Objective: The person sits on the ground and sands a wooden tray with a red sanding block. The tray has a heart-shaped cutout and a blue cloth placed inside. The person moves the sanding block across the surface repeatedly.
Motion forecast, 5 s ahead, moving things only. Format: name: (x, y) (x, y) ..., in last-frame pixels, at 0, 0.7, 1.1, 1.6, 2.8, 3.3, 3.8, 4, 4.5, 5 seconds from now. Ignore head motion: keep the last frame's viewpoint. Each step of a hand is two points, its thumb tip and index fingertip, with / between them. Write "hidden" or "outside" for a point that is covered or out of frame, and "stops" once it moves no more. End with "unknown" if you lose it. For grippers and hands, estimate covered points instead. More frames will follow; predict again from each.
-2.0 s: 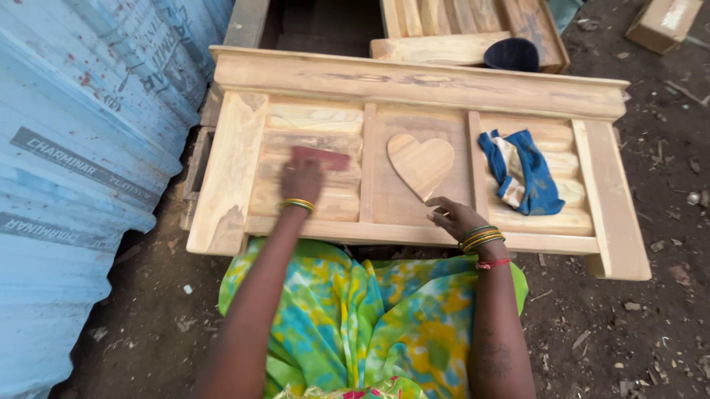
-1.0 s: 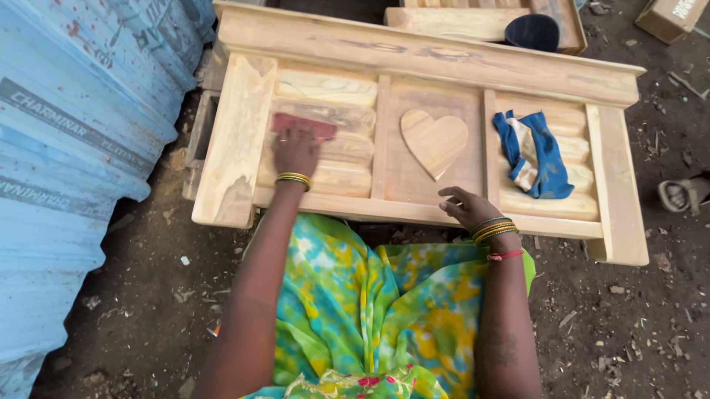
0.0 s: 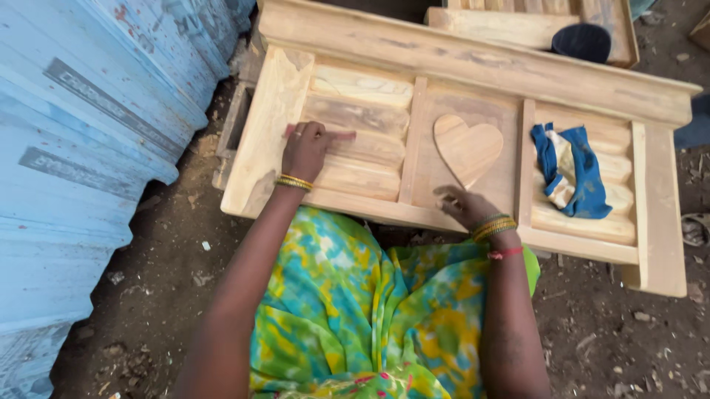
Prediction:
red sanding block: (321, 133) (317, 155) (317, 160) (349, 166) (321, 154) (338, 164) (358, 184) (363, 184) (357, 186) (347, 183)
left hand: (324, 147)/(331, 142) (328, 166)/(341, 161) (322, 168)/(334, 162) (360, 180)/(376, 180) (323, 164)/(332, 161) (340, 169)/(363, 159) (366, 196)/(385, 193) (370, 196)/(391, 195) (367, 194)/(376, 192) (355, 190)/(368, 189)
right hand: (439, 207)/(437, 195) (431, 206)/(429, 195) (433, 212)/(430, 200) (428, 216)/(426, 204) (442, 210)/(438, 199) (438, 215)/(433, 201) (436, 205)/(433, 194) stops

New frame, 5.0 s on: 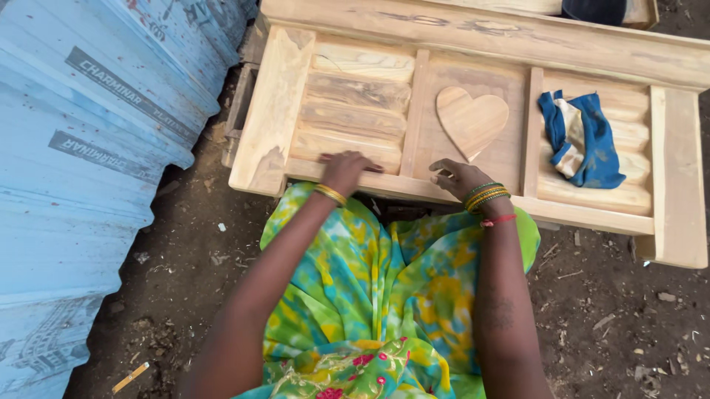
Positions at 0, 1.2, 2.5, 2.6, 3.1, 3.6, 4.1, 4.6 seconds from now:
red sanding block: (351, 162) (332, 160) (335, 163) (354, 164) (325, 161) (313, 159) (316, 159) (332, 159)
left hand: (359, 168)/(372, 167) (332, 166)/(357, 167) (343, 171)/(359, 167) (364, 174)/(377, 169) (326, 169)/(350, 172) (312, 165)/(329, 161) (314, 161)/(336, 164) (334, 164)/(356, 170)
right hand: (435, 179)/(434, 169) (448, 187)/(447, 174) (448, 185)/(448, 173) (444, 185)/(444, 174) (455, 190)/(456, 178) (454, 189)/(453, 178) (438, 185)/(436, 174) (434, 184)/(433, 174)

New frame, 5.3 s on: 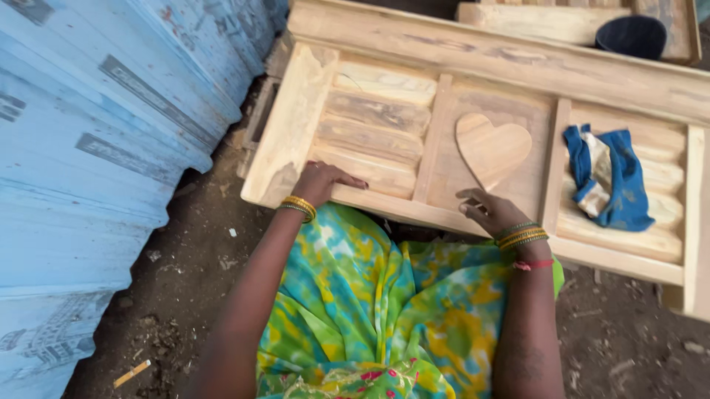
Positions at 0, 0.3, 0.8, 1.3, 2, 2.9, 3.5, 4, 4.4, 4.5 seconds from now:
red sanding block: (337, 175) (385, 183) (337, 143) (354, 142) (368, 152) (390, 134) (395, 132) (395, 128) (366, 112) (403, 134)
left hand: (331, 175)/(351, 177) (378, 187)/(397, 187) (343, 145)/(351, 142) (358, 150)/(375, 151) (370, 160)/(390, 163) (388, 136)/(404, 139) (408, 131)/(412, 135) (399, 134)/(414, 138) (371, 119)/(387, 124) (395, 139)/(416, 143)
right hand: (461, 207)/(459, 195) (438, 200)/(435, 189) (456, 201)/(456, 190) (469, 206)/(469, 193) (449, 197)/(448, 186) (455, 198)/(454, 187) (457, 193)/(457, 183) (456, 192)/(455, 181) (465, 197)/(464, 185) (459, 195)/(458, 183)

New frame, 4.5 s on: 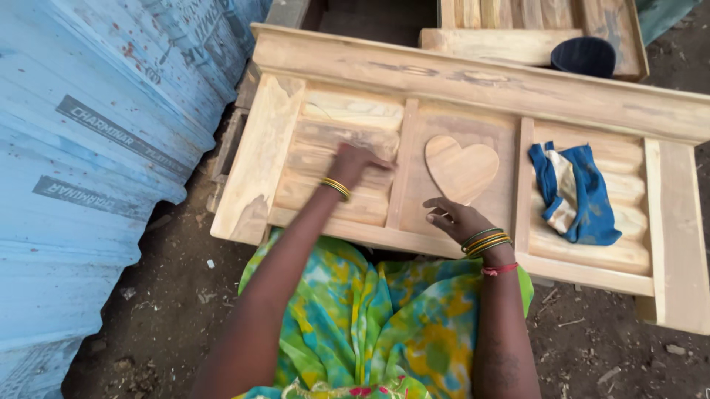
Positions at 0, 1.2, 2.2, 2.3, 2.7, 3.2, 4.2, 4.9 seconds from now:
red sanding block: (367, 157) (409, 174) (434, 210) (426, 208) (386, 118) (322, 124) (332, 118) (347, 120)
left hand: (360, 162)/(382, 165) (404, 173)/(411, 173) (242, 184)/(210, 165) (250, 182)/(219, 161) (246, 178)/(222, 163) (245, 177)/(222, 169) (250, 169)/(226, 169) (251, 168)/(227, 169)
right hand: (427, 216)/(425, 203) (431, 209)/(429, 198) (435, 203)/(442, 198) (427, 202)/(433, 197) (385, 124)/(378, 114) (322, 130)/(313, 123) (325, 117)/(325, 114) (344, 125)/(341, 121)

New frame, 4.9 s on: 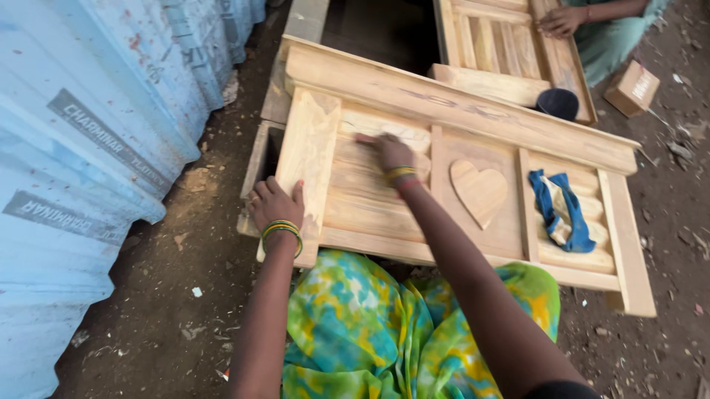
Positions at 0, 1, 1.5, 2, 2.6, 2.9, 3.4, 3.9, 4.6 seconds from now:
red sanding block: (380, 143) (377, 146) (375, 149) (395, 151) (368, 146) (386, 151) (394, 152) (418, 124) (381, 125)
right hand: (378, 147)/(373, 144) (373, 151)/(369, 145) (374, 150)/(372, 151) (395, 154)/(392, 149) (370, 153)/(360, 142) (384, 154)/(373, 145) (390, 156)/(384, 148) (412, 127)/(403, 118) (375, 130)/(361, 114)

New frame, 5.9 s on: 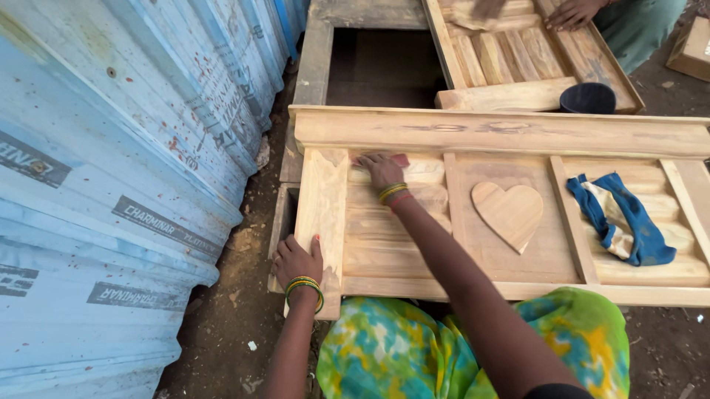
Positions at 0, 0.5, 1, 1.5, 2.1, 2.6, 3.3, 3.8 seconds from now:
red sanding block: (382, 161) (368, 159) (417, 164) (380, 166) (413, 161) (417, 163) (420, 165) (382, 160)
right hand: (374, 169)/(363, 161) (365, 161)/(358, 157) (418, 167)/(410, 162) (372, 165)/(364, 161) (403, 170)/(396, 164) (417, 172)/(405, 166) (426, 171)/(416, 166) (369, 166)/(358, 161)

